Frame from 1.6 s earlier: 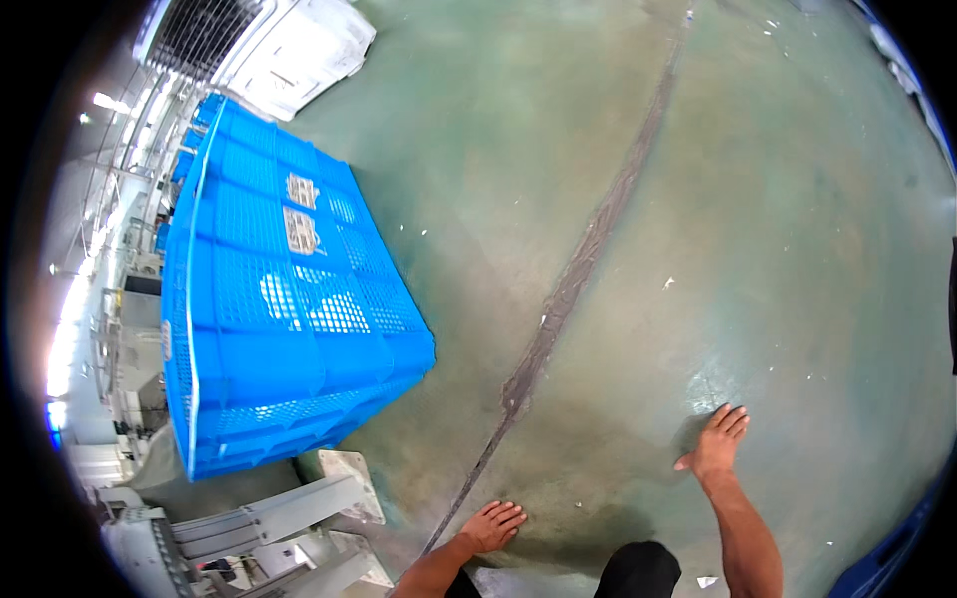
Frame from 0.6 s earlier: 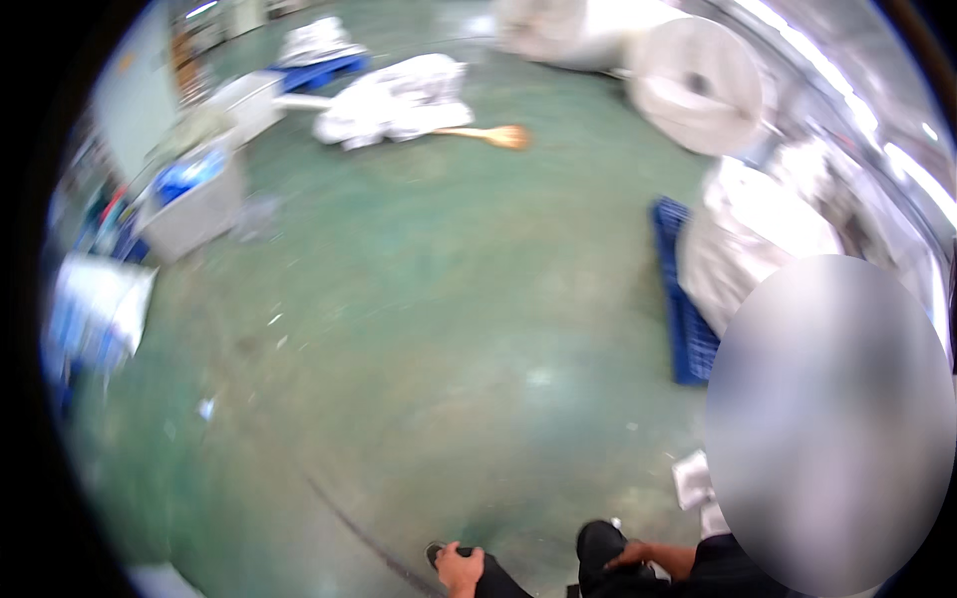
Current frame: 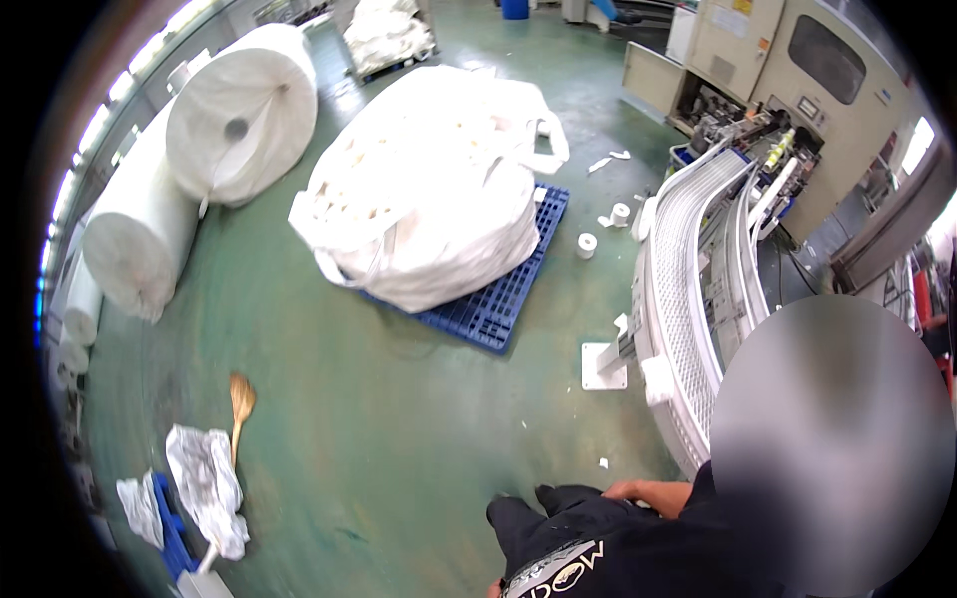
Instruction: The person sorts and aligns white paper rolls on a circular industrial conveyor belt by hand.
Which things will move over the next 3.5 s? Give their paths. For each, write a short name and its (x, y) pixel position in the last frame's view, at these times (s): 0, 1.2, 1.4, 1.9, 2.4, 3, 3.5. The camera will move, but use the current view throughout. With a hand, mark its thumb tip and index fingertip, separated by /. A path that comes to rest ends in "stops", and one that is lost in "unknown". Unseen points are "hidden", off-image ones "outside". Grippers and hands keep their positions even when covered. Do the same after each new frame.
white paper roll: (619, 215) (619, 215) (619, 215) (619, 215) (615, 203) (634, 100) (644, 82)
white paper roll: (586, 245) (586, 245) (586, 245) (584, 247) (598, 233) (658, 106) (678, 65)
left hand: (506, 570)/(496, 569) (554, 142)/(551, 148) (583, 145)/(581, 146) (608, 220)/(616, 214) (608, 208)/(609, 204) (622, 94)/(628, 102) (632, 78)/(640, 81)
right hand: (595, 502)/(602, 504) (605, 192)/(613, 197) (607, 195)/(617, 204) (582, 252)/(594, 256) (602, 237)/(605, 241) (667, 111)/(666, 115) (684, 72)/(689, 71)

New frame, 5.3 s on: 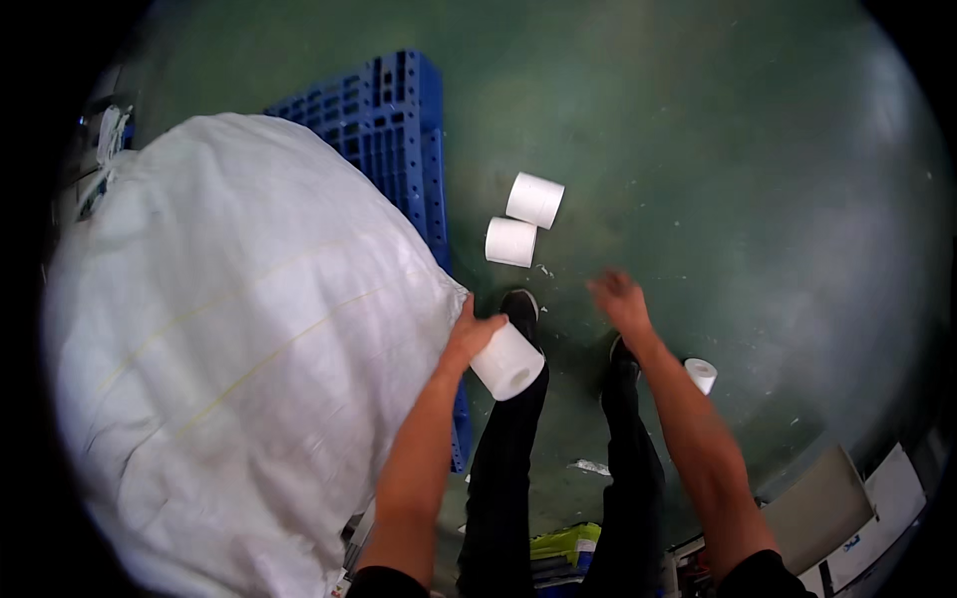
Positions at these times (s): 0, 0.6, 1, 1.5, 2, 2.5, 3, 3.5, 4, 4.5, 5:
white paper roll: (507, 362) (506, 357) (543, 415) (532, 426) (612, 548) outside outside outside outside outside outside
white paper roll: (510, 242) (536, 290) (598, 355) (589, 362) (741, 532) hidden outside outside outside outside outside
white paper roll: (535, 200) (653, 342) (656, 438) (680, 420) outside hidden outside outside outside outside outside
white paper roll: (698, 375) (698, 375) (698, 375) (704, 377) (745, 581) hidden outside outside outside outside outside
left hand: (505, 315)/(470, 290) (516, 306)/(511, 297) (569, 368)/(562, 353) (558, 379)/(551, 360) (681, 547)/(686, 498) unknown
right hand: (592, 285)/(605, 272) (681, 347)/(669, 339) (680, 412)/(668, 414) (703, 398)/(689, 396) outside/(714, 593) unknown

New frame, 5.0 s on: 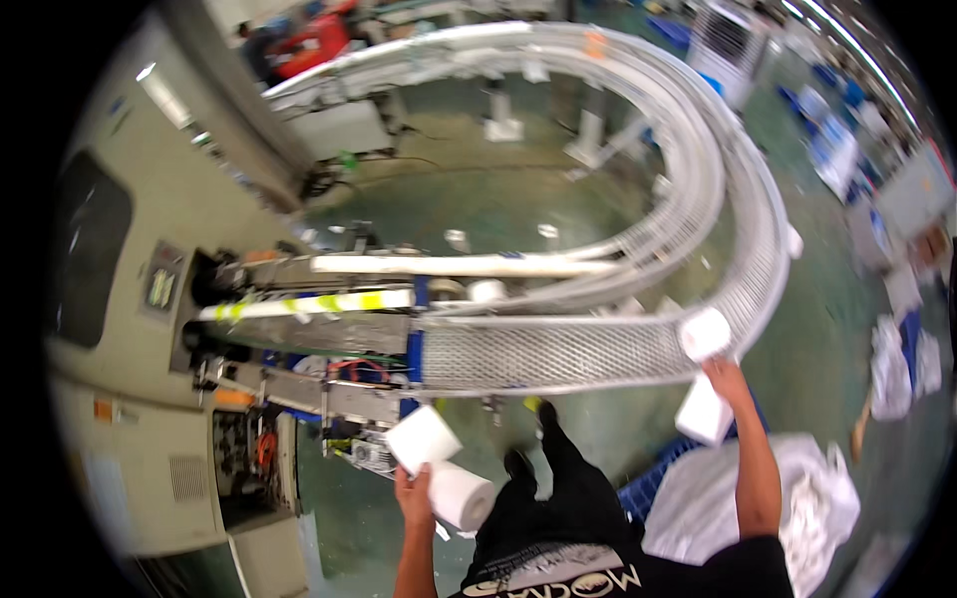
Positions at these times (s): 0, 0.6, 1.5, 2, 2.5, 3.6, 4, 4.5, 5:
white paper roll: (459, 496) (575, 466) (661, 456) (659, 460) (633, 474) (694, 478) (691, 500) (682, 516) (704, 553)
white paper roll: (422, 440) (555, 382) (689, 381) (682, 385) (644, 402) (705, 398) (697, 396) (679, 397) (703, 411)
white paper roll: (704, 410) (747, 431) (862, 520) (850, 536) (871, 511) (835, 470) (836, 488) (825, 474) (819, 471)
left hand: (427, 466)/(415, 452) (551, 428)/(538, 400) (680, 411)/(670, 391) (673, 415)/(662, 397) (633, 434)/(623, 413) (695, 438)/(684, 414) (692, 449)/(679, 426) (677, 454)/(660, 431) (700, 478)/(684, 450)
right hand: (702, 364)/(707, 367) (784, 400)/(757, 393) (850, 563)/(853, 531) (851, 505)/(855, 507) (852, 478)/(859, 483) (847, 438)/(825, 428) (782, 484)/(786, 424) (788, 491)/(788, 416) (819, 509)/(827, 430)

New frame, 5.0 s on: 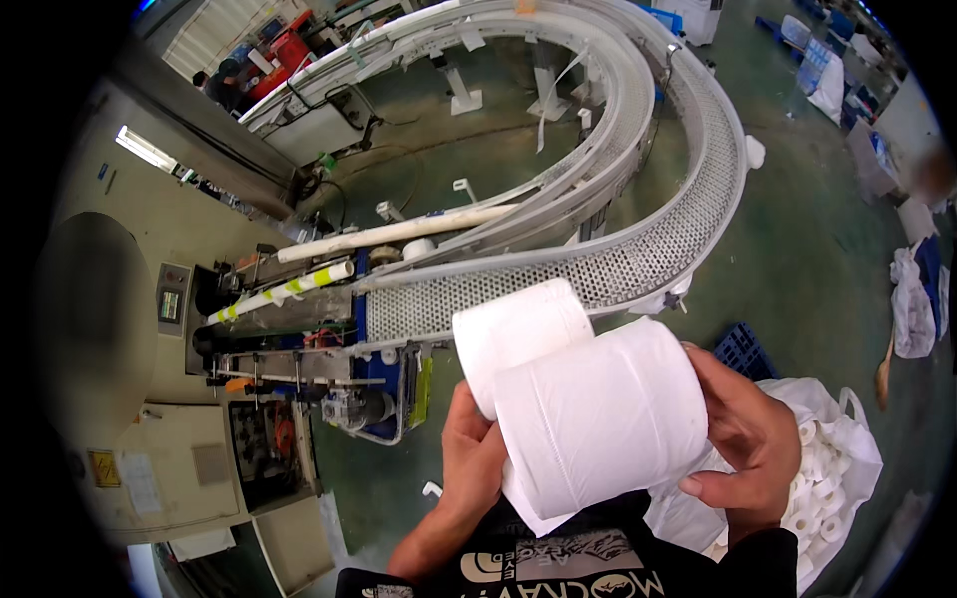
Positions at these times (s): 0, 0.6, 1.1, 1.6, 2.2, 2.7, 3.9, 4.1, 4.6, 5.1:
white paper roll: (535, 514) (565, 469) (570, 462) (486, 472) (441, 422) (409, 381) (353, 347) (349, 353) (349, 356) (352, 361)
white paper roll: (516, 329) (509, 330) (524, 363) (441, 400) (403, 361) (387, 305) (421, 300) (407, 309) (407, 328) (391, 361)
white paper roll: (601, 419) (624, 367) (635, 357) (554, 269) (610, 270) (323, 71) stops
left hand: (518, 412)/(501, 376) (531, 389)/(523, 364) (547, 407)/(535, 384) (443, 431)/(443, 421) (398, 385)/(409, 380) (388, 343)/(387, 327) (304, 337)/(322, 325) (302, 343)/(320, 329) (304, 348)/(320, 335) (309, 350)/(324, 338)
right hand: (687, 490)/(681, 350) (680, 405)/(664, 298) (692, 355)/(672, 305) (598, 260)/(604, 240) (629, 242)/(631, 230) (392, 303)/(404, 265) (436, 320)/(452, 242) (447, 302)/(445, 245) (440, 366)/(435, 289) (427, 390)/(367, 389)

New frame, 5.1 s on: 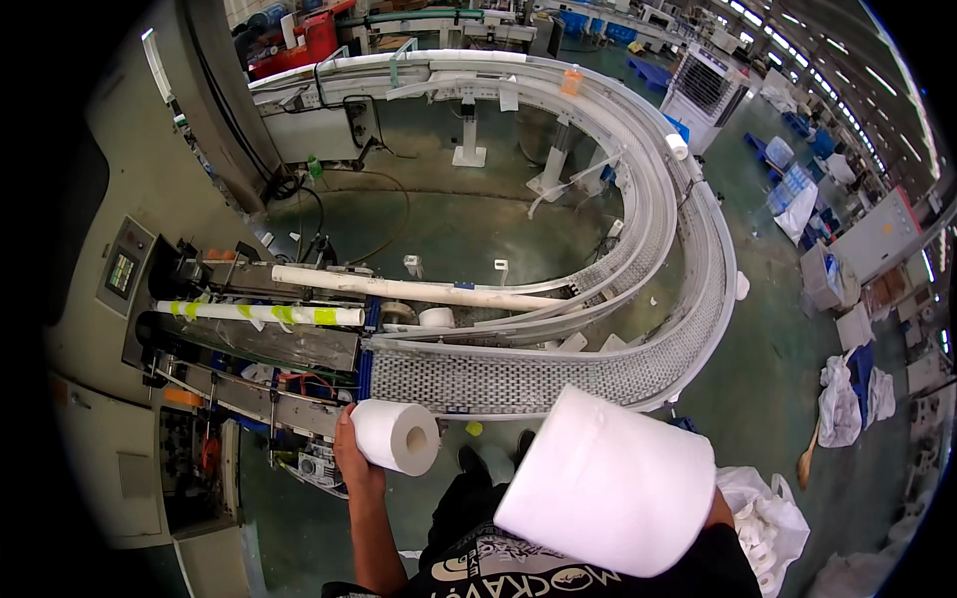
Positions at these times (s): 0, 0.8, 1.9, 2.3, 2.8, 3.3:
white paper roll: (395, 437) (401, 427) (425, 432) (468, 382) (465, 393) (429, 404)
white paper roll: (607, 480) (573, 418) (573, 352) (703, 459) (666, 419) (646, 412)
left hand: (344, 416)/(356, 402) (354, 404)/(368, 391) (377, 408)/(397, 397) (432, 387)/(427, 360) (428, 400)/(417, 367) (397, 414)/(383, 384)
right hand: (622, 498)/(629, 508) (611, 454)/(601, 465) (647, 378)/(601, 358) (723, 475)/(711, 468) (685, 442)/(660, 411) (668, 417)/(638, 390)

